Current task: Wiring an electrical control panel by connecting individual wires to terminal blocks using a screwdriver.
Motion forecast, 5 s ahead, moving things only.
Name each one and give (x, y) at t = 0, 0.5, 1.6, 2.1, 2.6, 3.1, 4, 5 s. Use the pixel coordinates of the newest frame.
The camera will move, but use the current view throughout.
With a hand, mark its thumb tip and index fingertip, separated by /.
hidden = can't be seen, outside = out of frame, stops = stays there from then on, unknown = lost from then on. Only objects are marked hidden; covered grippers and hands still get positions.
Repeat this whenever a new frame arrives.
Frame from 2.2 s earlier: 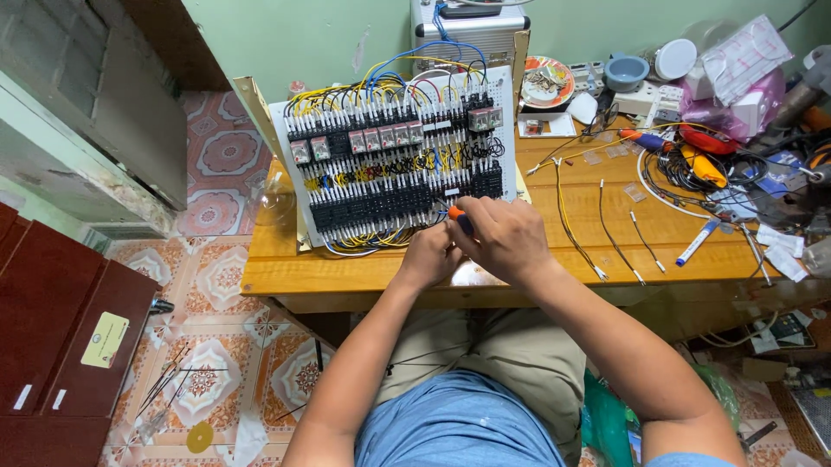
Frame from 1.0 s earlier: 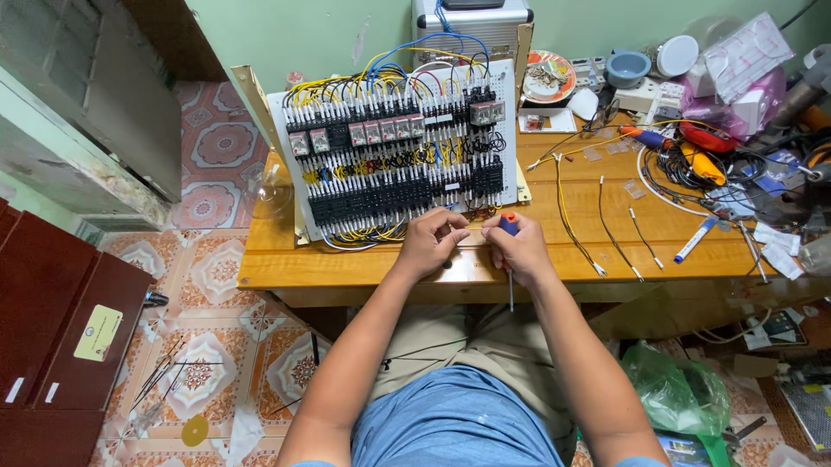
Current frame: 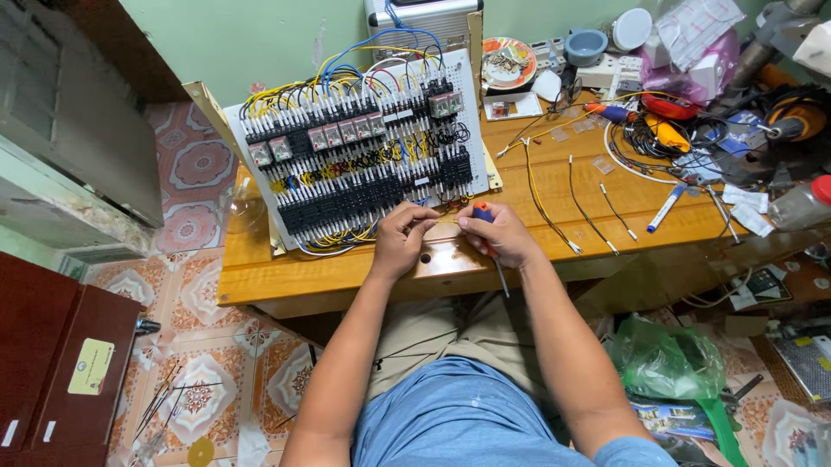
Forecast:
orange and blue screwdriver: (491, 241) (493, 241) (492, 248) (603, 232) (664, 211) (703, 211) (667, 205) (607, 216)
short yellow wire with white ends: (447, 223) (450, 238) (473, 251) (557, 226) (647, 200) stops
blue and white marker pen: (666, 208) (666, 208) (666, 208) (666, 208) (683, 192) (687, 199) (698, 194) (693, 198)
left hand: (436, 218)/(437, 213) (438, 220)/(440, 217) (459, 252)/(457, 251) (460, 251)/(454, 214) (463, 247)/(460, 232) (460, 244)/(456, 231) stops
right hand: (459, 225)/(459, 222) (461, 222)/(464, 229) (479, 260)/(483, 256) (573, 234)/(576, 231) (650, 215)/(657, 213) (692, 221)/(706, 211) (643, 205)/(661, 214) (567, 207)/(571, 186)

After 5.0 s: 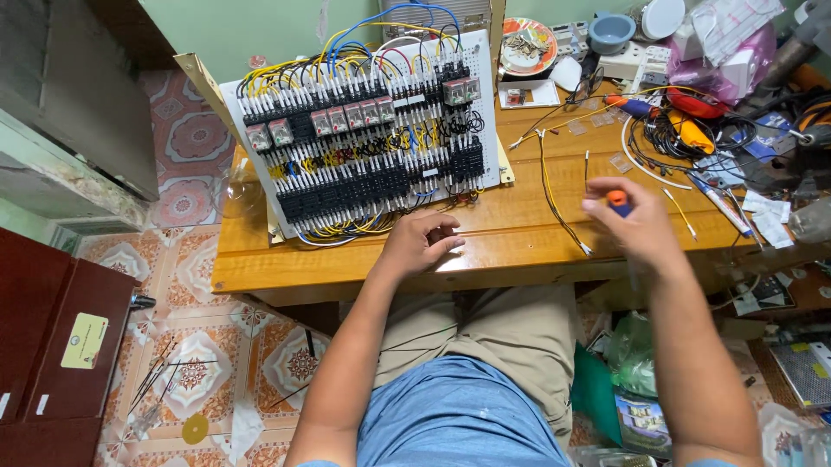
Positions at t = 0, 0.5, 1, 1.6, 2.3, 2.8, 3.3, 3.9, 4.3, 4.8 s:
orange and blue screwdriver: (623, 223) (508, 201) (514, 206) (531, 226) (485, 232) (504, 203) (501, 201) stops
white control panel with terminal blocks and wiring: (367, 137) (368, 137) (354, 140) (353, 148) stops
left hand: (462, 241)/(458, 227) (461, 241)/(457, 227) (461, 241)/(458, 227) (458, 240)/(454, 228) (444, 220)/(437, 205) (473, 212)/(469, 197) (471, 206)/(470, 196) (470, 203)/(469, 198) stops
right hand: (581, 210)/(587, 188) (483, 171)/(496, 142) (483, 181)/(487, 147) (530, 186)/(523, 173) (492, 244)/(490, 243) (512, 207)/(510, 204) (502, 212)/(494, 200) (503, 210)/(493, 193) (493, 205)/(491, 200) (495, 204)/(490, 203)

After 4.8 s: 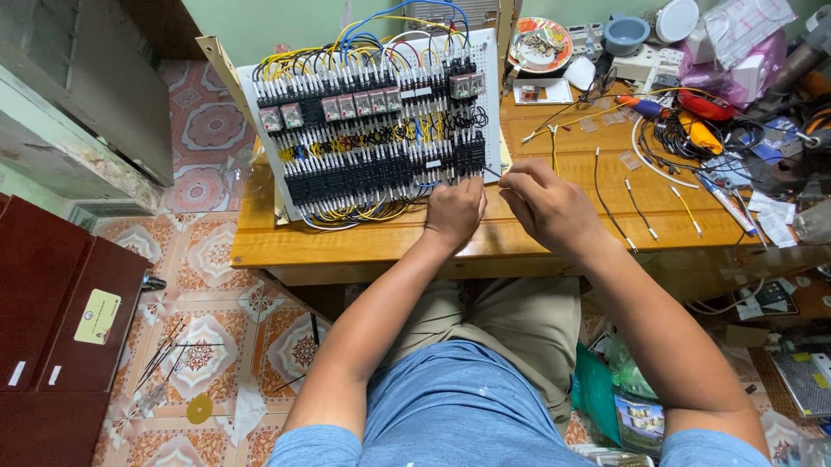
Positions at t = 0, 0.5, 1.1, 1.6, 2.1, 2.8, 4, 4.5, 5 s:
right hand: (509, 188)/(504, 186) (514, 190)/(520, 165) (513, 187)/(522, 158) (517, 196)/(519, 156) (517, 191)/(522, 160) (518, 198)/(525, 159) (513, 192)/(517, 186) (504, 186)/(512, 168) (514, 195)/(499, 180)

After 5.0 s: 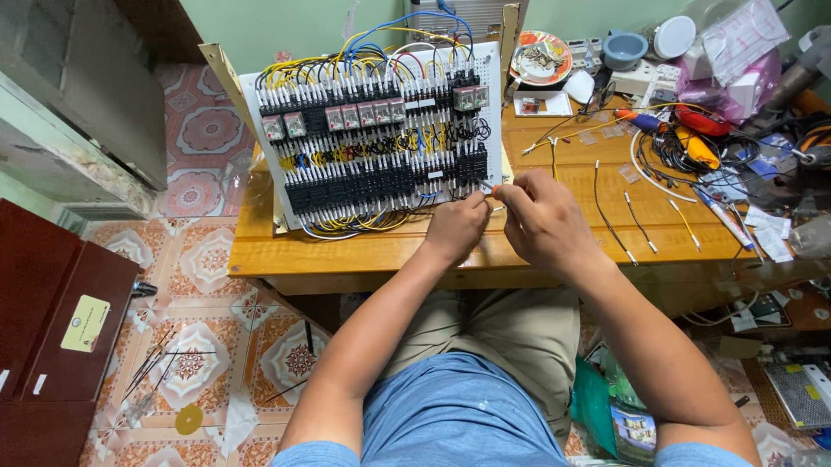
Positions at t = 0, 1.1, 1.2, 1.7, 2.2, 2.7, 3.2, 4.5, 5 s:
left hand: (484, 212)/(480, 218) (500, 216)/(496, 217) (501, 216)/(497, 215) (494, 217)/(493, 214) (488, 216)/(487, 216) (494, 216)/(490, 214) (493, 218)/(489, 217) (486, 223)/(491, 219) (499, 222)/(489, 218)
right hand: (515, 208)/(501, 193) (510, 205)/(518, 174) (512, 210)/(516, 173) (506, 205)/(516, 172) (508, 202)/(516, 174) (504, 203)/(508, 178) (504, 204)/(510, 173) (505, 200)/(511, 184) (506, 209)/(510, 202)

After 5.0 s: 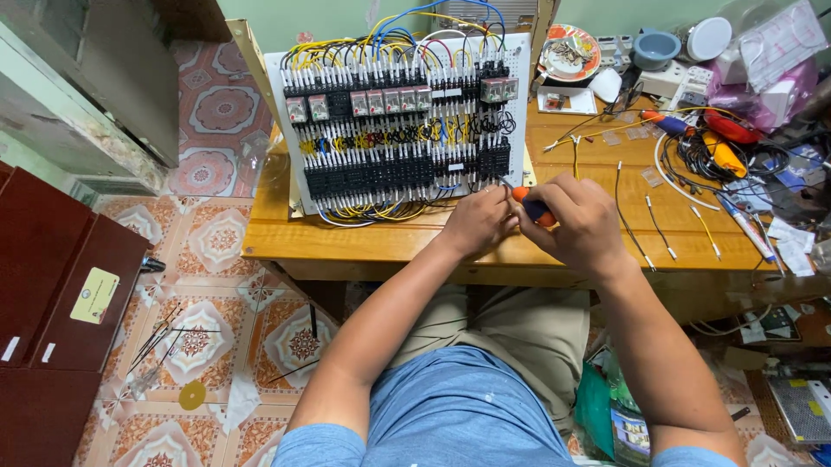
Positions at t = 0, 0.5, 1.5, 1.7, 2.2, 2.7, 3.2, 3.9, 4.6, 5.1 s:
orange and blue screwdriver: (528, 201) (550, 173) (554, 200) (556, 200) (558, 200) (561, 198) (564, 197) (570, 195) (560, 200) (551, 205)
left hand: (516, 218)/(506, 214) (521, 205)/(508, 205) (516, 208)/(509, 205) (516, 206)/(511, 204) (515, 204)/(515, 203) (517, 201)/(521, 201) (519, 202)/(523, 201) (521, 204)/(520, 197) (516, 203)/(521, 201) (515, 198)/(516, 199)
right hand: (527, 206)/(532, 198) (537, 196)/(549, 185) (520, 193)/(521, 205) (523, 193)/(523, 203) (522, 195)/(523, 201) (526, 193)/(525, 199) (531, 189)/(529, 197) (535, 186)/(531, 196) (530, 189)/(528, 202) (524, 191)/(526, 205)

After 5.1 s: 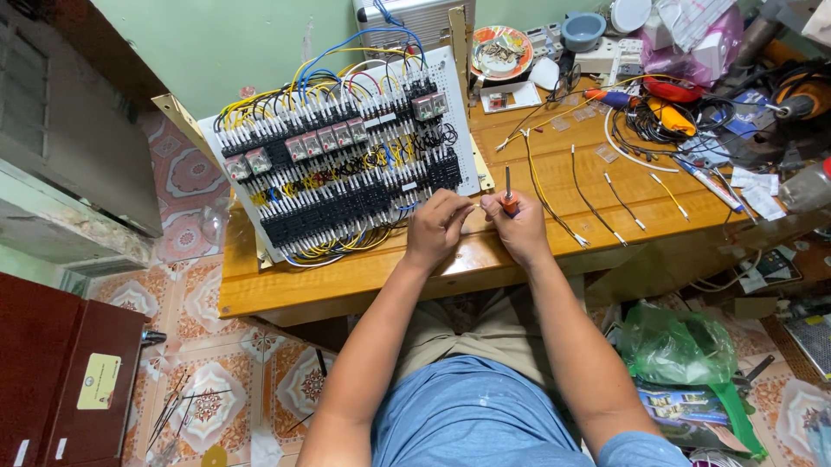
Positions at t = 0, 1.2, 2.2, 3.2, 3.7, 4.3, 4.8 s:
orange and blue screwdriver: (509, 204) (716, 191) (637, 192) (487, 198) stops
short yellow wire with white ends: (475, 204) (689, 191) hidden (683, 200) stops
left hand: (471, 205)/(472, 205) (484, 212)/(480, 198) (469, 219)/(462, 220) (456, 213)/(458, 207) (462, 210)/(460, 207) (463, 210)/(458, 213) (466, 213)/(459, 214)
right hand: (480, 196)/(485, 208) (693, 208)/(704, 206) (640, 210)/(647, 197) (493, 207)/(484, 203) (476, 204)/(466, 202) (481, 206)/(468, 204) (484, 207)/(477, 208)

